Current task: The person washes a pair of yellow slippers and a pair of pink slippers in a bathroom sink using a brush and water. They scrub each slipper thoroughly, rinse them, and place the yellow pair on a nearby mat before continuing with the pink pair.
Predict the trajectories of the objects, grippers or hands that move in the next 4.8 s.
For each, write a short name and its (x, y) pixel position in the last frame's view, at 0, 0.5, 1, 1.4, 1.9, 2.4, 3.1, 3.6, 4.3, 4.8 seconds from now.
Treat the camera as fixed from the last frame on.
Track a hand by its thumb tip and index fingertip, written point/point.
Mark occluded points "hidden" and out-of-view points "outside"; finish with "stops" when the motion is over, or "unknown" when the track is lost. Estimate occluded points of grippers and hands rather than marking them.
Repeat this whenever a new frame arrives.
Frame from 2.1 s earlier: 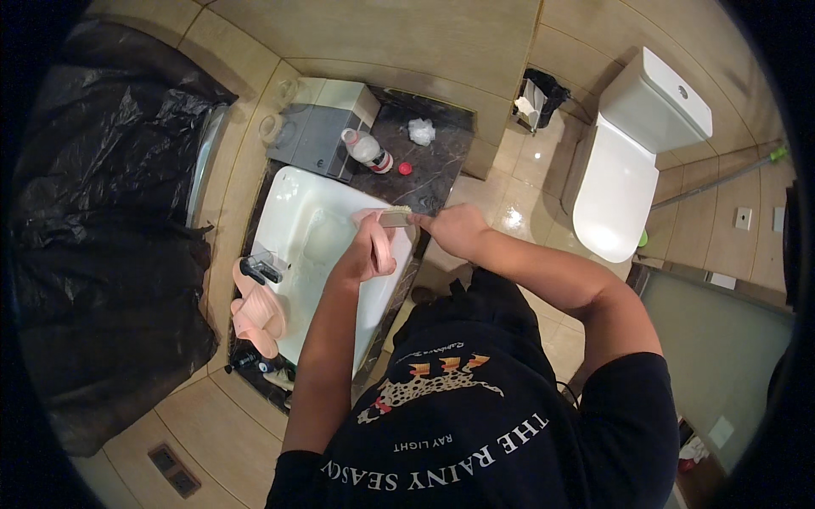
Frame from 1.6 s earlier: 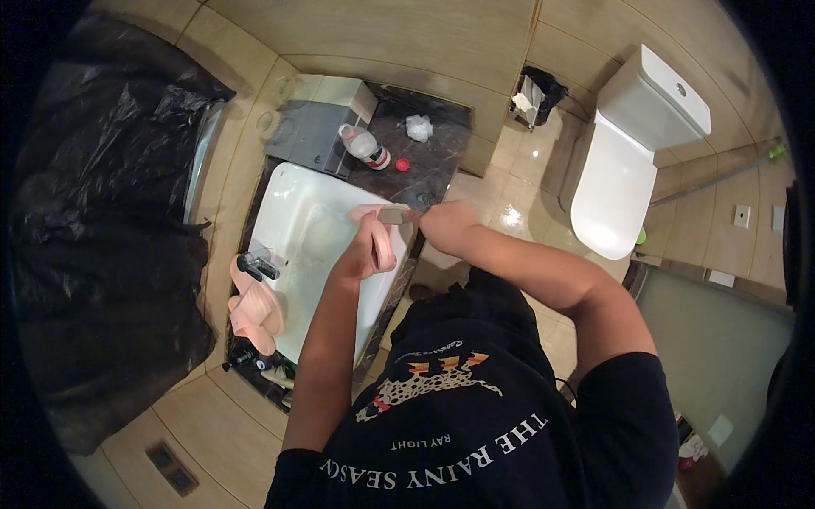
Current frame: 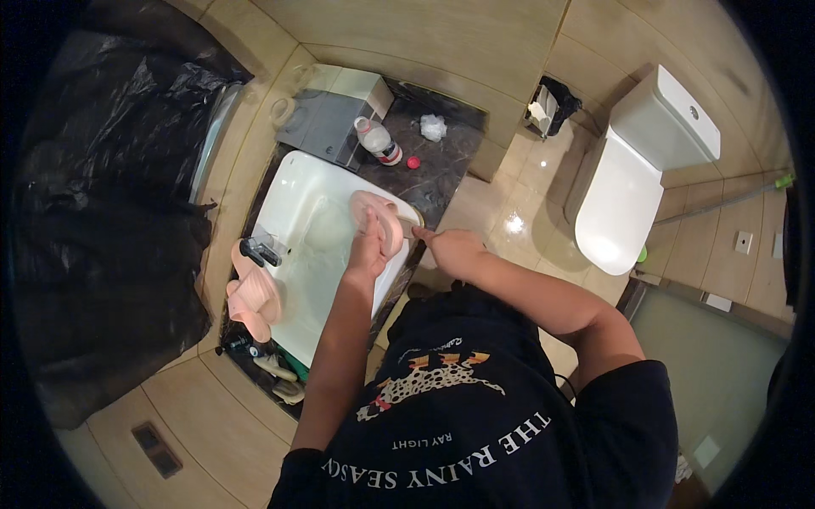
pink slipper: (379, 219) (386, 218) (332, 226) (324, 236) (307, 244) (321, 232) (294, 242) (317, 245) (297, 254) (292, 246)
cream scrub brush with handle: (411, 229) (383, 245) (340, 248) (328, 268) (319, 276) (325, 255) (301, 275) (330, 251) (356, 221) (323, 274)
left hand: (366, 209)/(382, 210) (361, 220)/(370, 226) (290, 228)/(309, 213) (284, 236)/(301, 224) (266, 253)/(290, 229) (289, 234)/(299, 229) (256, 253)/(279, 228) (292, 236)/(301, 245) (256, 259)/(279, 237) (252, 263)/(270, 240)
right hand: (435, 247)/(416, 229) (417, 251)/(405, 240) (351, 252)/(337, 242) (331, 271)/(307, 256) (325, 272)/(313, 277) (353, 264)/(328, 254) (322, 276)/(309, 281) (361, 254)/(335, 250) (384, 250)/(375, 220) (363, 289)/(345, 268)

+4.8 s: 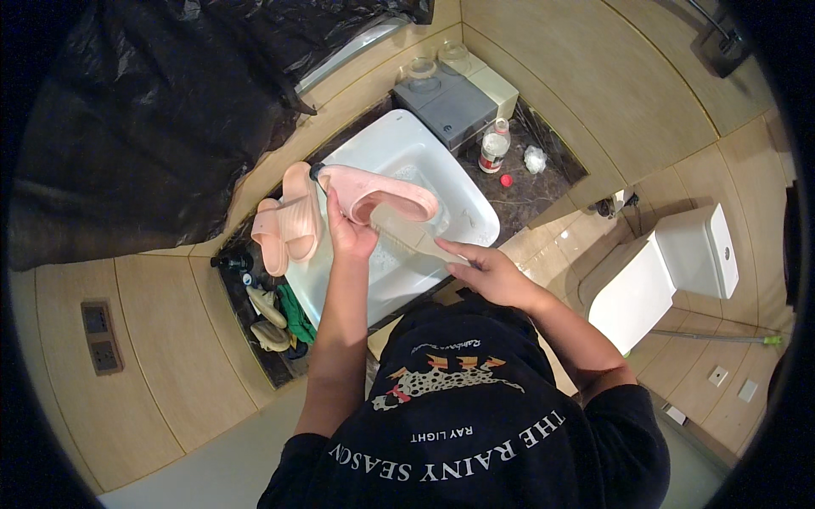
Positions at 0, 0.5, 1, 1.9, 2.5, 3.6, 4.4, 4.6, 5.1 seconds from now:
pink slipper: (376, 195) (386, 192) (389, 184) (412, 228) (402, 246) (371, 240) (386, 250) (392, 256) (391, 244)
cream scrub brush with handle: (414, 237) (392, 225) (396, 226) (408, 247) (399, 253) (433, 216) (389, 248) (411, 226) (396, 248)
left hand: (327, 189)/(351, 177) (342, 180)/(362, 169) (345, 175)/(369, 158) (375, 212)/(392, 216) (377, 220)/(390, 228) (375, 250)/(371, 237) (384, 274)/(386, 250) (389, 277)/(393, 252) (394, 275)/(394, 239)
right hand: (450, 269)/(438, 242) (402, 240)/(393, 222) (404, 219)/(393, 231) (426, 254)/(416, 244) (412, 262)/(405, 251) (448, 237)/(453, 224) (418, 259)/(411, 250) (431, 241)/(425, 231) (428, 264)/(416, 250)

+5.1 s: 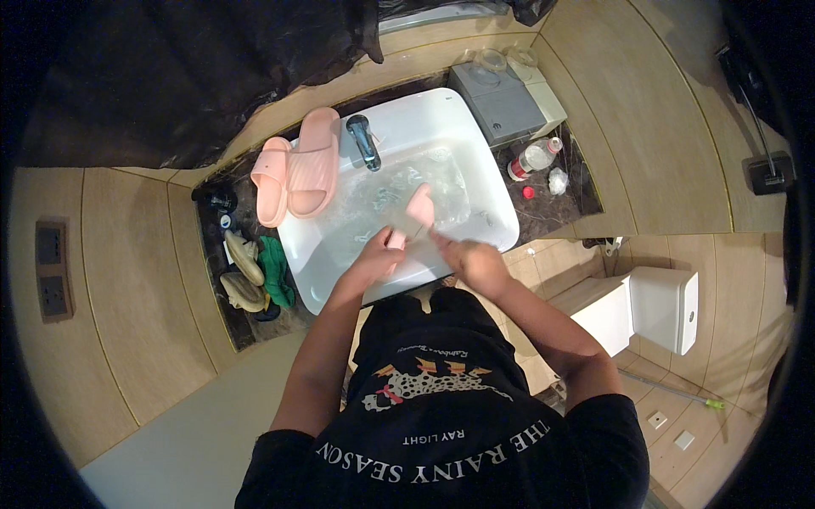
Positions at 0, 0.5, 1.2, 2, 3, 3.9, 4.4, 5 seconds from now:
pink slipper: (410, 223) (411, 223) (410, 224) (409, 215) (410, 211) (408, 204) (397, 209) (394, 204)
cream scrub brush with handle: (418, 229) (412, 233) (447, 185) (428, 212) (428, 203) (432, 203) (450, 188) (416, 220)
left hand: (407, 257)/(413, 219) (400, 249)/(397, 229) (399, 239)/(400, 226) (394, 225)/(385, 203) (393, 217)/(388, 199) (385, 215)/(398, 215) (379, 216)/(391, 222) (373, 216)/(381, 223)
right hand: (447, 255)/(437, 237) (447, 250)/(437, 236) (468, 213)/(464, 203) (460, 241)/(454, 223) (462, 233)/(455, 212) (465, 230)/(458, 208) (473, 219)/(471, 197) (448, 249)/(439, 230)

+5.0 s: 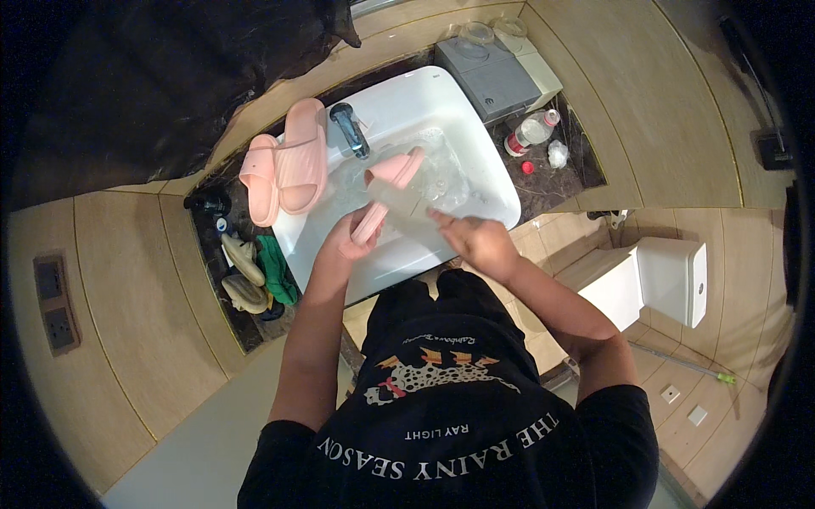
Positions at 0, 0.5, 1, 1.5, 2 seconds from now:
pink slipper: (388, 191) (393, 220) (391, 221) (392, 175) (403, 175)
cream scrub brush with handle: (411, 206) (410, 209) (408, 215) (368, 243) (427, 183)
left hand: (367, 205)/(377, 211) (370, 217)/(382, 220) (370, 217)/(381, 223) (377, 191)/(390, 196) (389, 184)/(402, 182)
right hand: (447, 234)/(436, 215) (468, 203)/(434, 197) (466, 201)/(432, 197) (422, 250)/(395, 237) (459, 214)/(451, 193)

